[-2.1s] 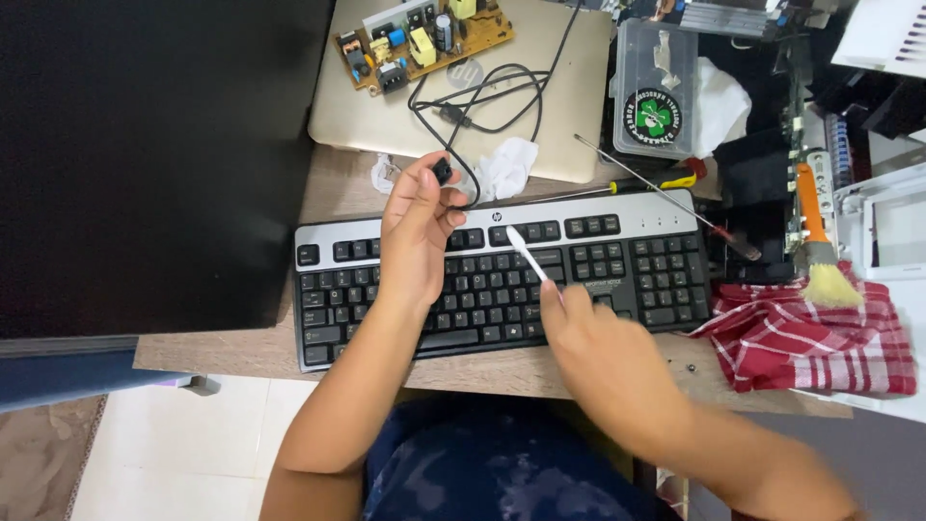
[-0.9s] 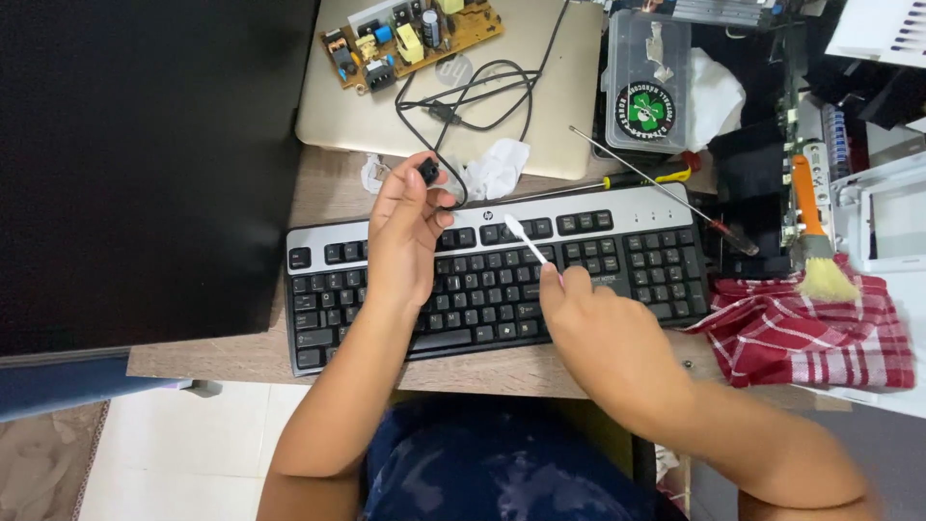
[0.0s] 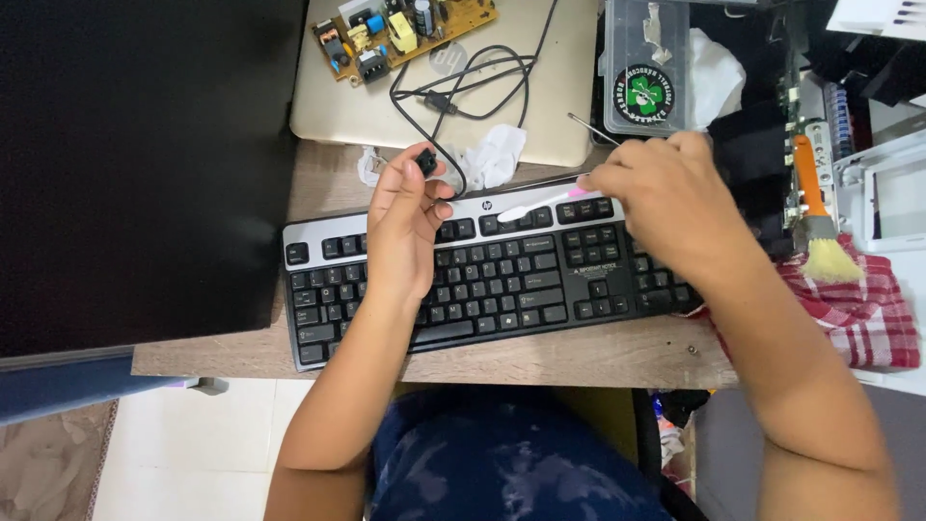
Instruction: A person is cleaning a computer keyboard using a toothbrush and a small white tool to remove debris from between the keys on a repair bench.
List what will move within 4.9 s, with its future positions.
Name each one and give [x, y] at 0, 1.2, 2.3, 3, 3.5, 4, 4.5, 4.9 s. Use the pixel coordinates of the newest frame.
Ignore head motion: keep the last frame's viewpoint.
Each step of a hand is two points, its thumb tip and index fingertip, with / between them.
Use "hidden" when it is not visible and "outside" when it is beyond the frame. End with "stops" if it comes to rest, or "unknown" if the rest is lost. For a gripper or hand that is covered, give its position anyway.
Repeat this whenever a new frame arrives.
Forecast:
pink and white toothbrush: [572, 195] [572, 215] [546, 257] [551, 252] [548, 254] [549, 259] [547, 263] [576, 224]
right hand: [644, 192]/[587, 185] [611, 221]/[592, 218] [569, 290]/[558, 258] [577, 280]/[563, 252] [572, 283]/[558, 254] [583, 294]/[559, 257] [590, 302]/[558, 263] [591, 255]/[588, 227]

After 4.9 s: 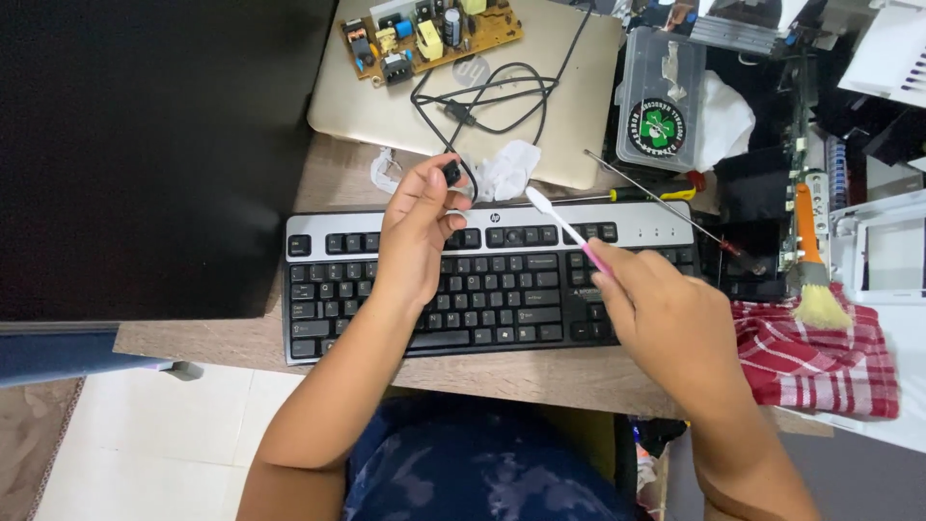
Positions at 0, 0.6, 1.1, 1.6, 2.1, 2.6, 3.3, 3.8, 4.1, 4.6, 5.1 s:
pink and white toothbrush: [584, 246] [572, 274] [572, 269] [560, 280] stops
right hand: [597, 278]/[596, 249] [595, 302]/[578, 270] [588, 284]/[586, 274] [611, 312]/[570, 275] [613, 316]/[570, 277] [611, 316]/[567, 276] [611, 316]/[568, 276] [606, 315]/[567, 277] [607, 315]/[568, 278] [603, 313]/[567, 277] [606, 320]/[567, 278]

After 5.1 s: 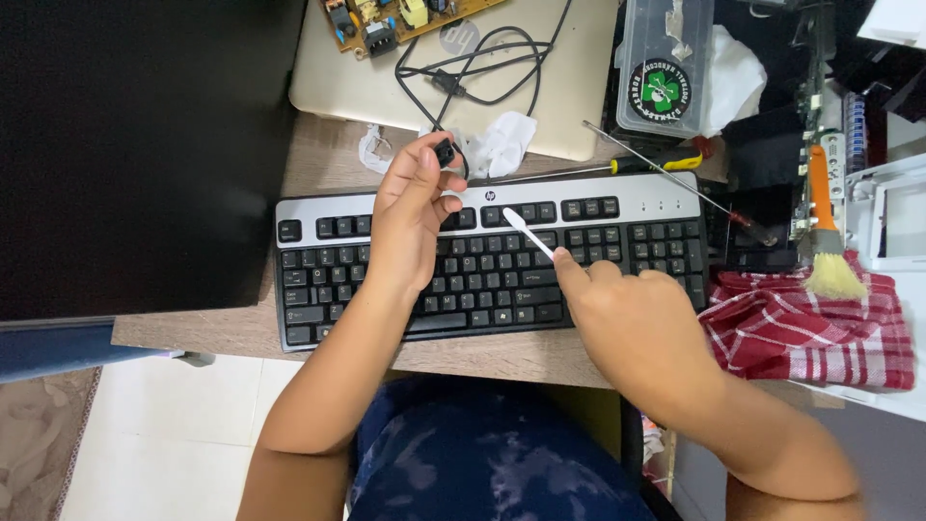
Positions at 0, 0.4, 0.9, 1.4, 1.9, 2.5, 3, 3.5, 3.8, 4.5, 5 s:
pink and white toothbrush: [556, 258] [552, 265] [568, 263] [551, 260] [548, 247] [565, 192] [580, 188] [567, 262] [568, 238] [573, 221] [595, 208]
right hand: [606, 298]/[565, 256] [598, 303]/[557, 259] [618, 310]/[577, 257] [595, 302]/[557, 251] [593, 293]/[555, 241] [611, 192]/[590, 195] [634, 200]/[597, 196] [602, 292]/[576, 255] [617, 255]/[572, 227] [600, 244]/[579, 205] [608, 240]/[604, 203]

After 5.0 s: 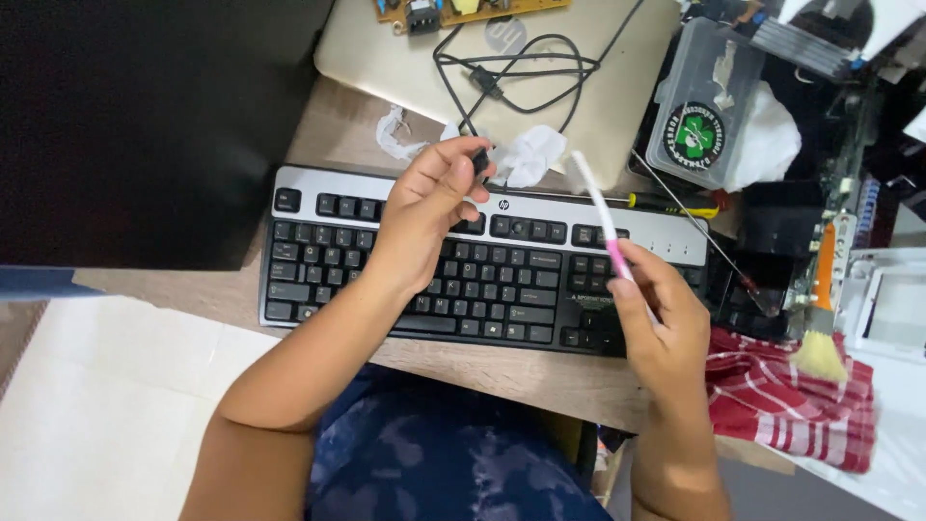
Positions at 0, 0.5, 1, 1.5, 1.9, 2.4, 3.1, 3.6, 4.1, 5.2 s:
pink and white toothbrush: [612, 246] [573, 272] [571, 270] [570, 266] [595, 257] [599, 258] [573, 269] [616, 258] [572, 265] [598, 256]
small black keycap: [479, 161] [512, 206] [516, 198] [514, 196] stops
left hand: [464, 162]/[482, 146] [502, 202]/[530, 186] [506, 202]/[522, 184] [507, 191]/[525, 178] [497, 185]/[521, 176] [492, 180]/[520, 196] [494, 183]/[519, 201] [507, 195]/[520, 181] [518, 210]/[519, 167] [503, 197]/[512, 182]
right hand: [619, 282]/[622, 244] [584, 308]/[583, 268] [582, 295]/[585, 265] [581, 289]/[580, 257] [601, 284]/[607, 247] [607, 280]/[615, 252] [585, 287]/[587, 264] [621, 290]/[624, 253] [583, 293]/[581, 261] [604, 281]/[608, 246]

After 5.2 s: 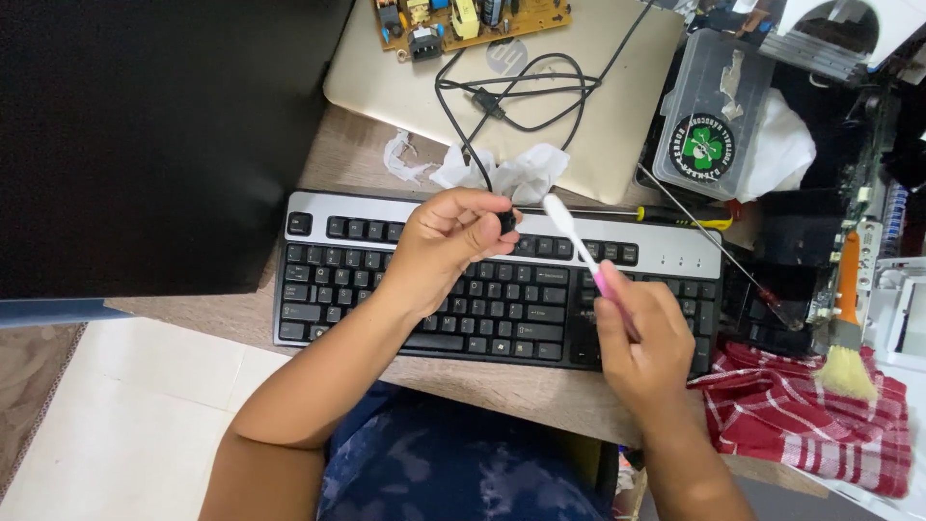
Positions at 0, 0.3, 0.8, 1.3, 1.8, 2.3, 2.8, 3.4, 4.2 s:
pink and white toothbrush: [596, 274] [568, 289] [585, 275] [593, 272] [571, 285] [571, 288] [573, 287] [569, 281] [596, 272]
left hand: [498, 217]/[508, 201] [508, 230]/[516, 203] [502, 223]/[517, 206] [501, 219]/[521, 206] [520, 242]/[517, 204] [511, 238]/[511, 209] [511, 237]/[513, 207] [502, 225]/[511, 199] [507, 230]/[509, 202]
right hand: [603, 298]/[606, 263] [577, 310]/[575, 278] [594, 302]/[599, 270] [601, 301]/[607, 269] [580, 304]/[579, 276] [581, 313]/[582, 287] [582, 312]/[583, 286] [582, 301]/[580, 269] [600, 297]/[604, 264]

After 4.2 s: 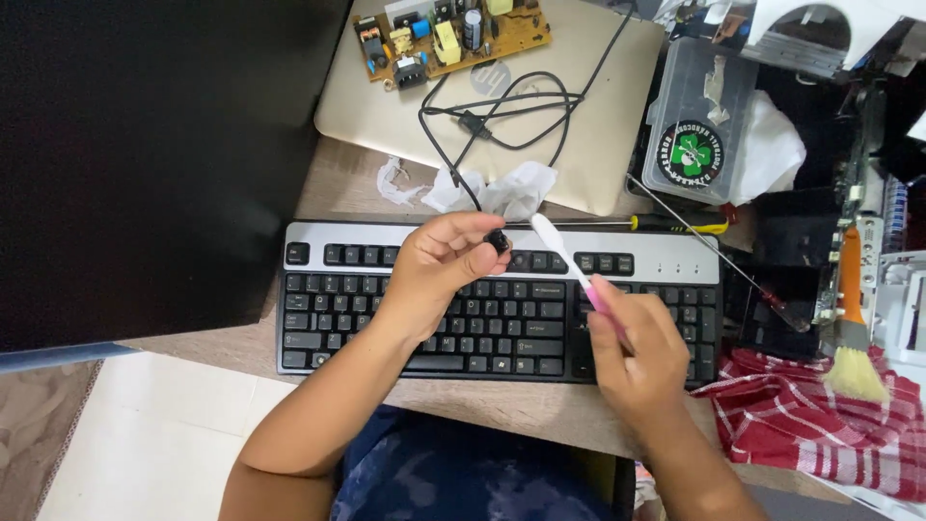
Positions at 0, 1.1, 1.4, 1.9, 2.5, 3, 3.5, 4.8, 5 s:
pink and white toothbrush: [587, 287] [553, 299] [567, 298] [558, 304] [555, 299] [573, 293] [559, 298] [576, 294] [574, 295]
left hand: [496, 250]/[498, 221] [490, 243]/[500, 218] [486, 237]/[495, 214] [489, 243]/[499, 218] [477, 232]/[500, 231] [494, 248]/[502, 233] [495, 249]/[504, 240] [491, 239]/[502, 233] [491, 239]/[502, 233]
right hand: [593, 311]/[595, 279] [567, 331]/[560, 291] [578, 323]/[573, 287] [571, 332]/[564, 295] [568, 329]/[561, 291] [582, 324]/[582, 284] [574, 327]/[566, 290] [587, 319]/[580, 285] [586, 318]/[579, 283]

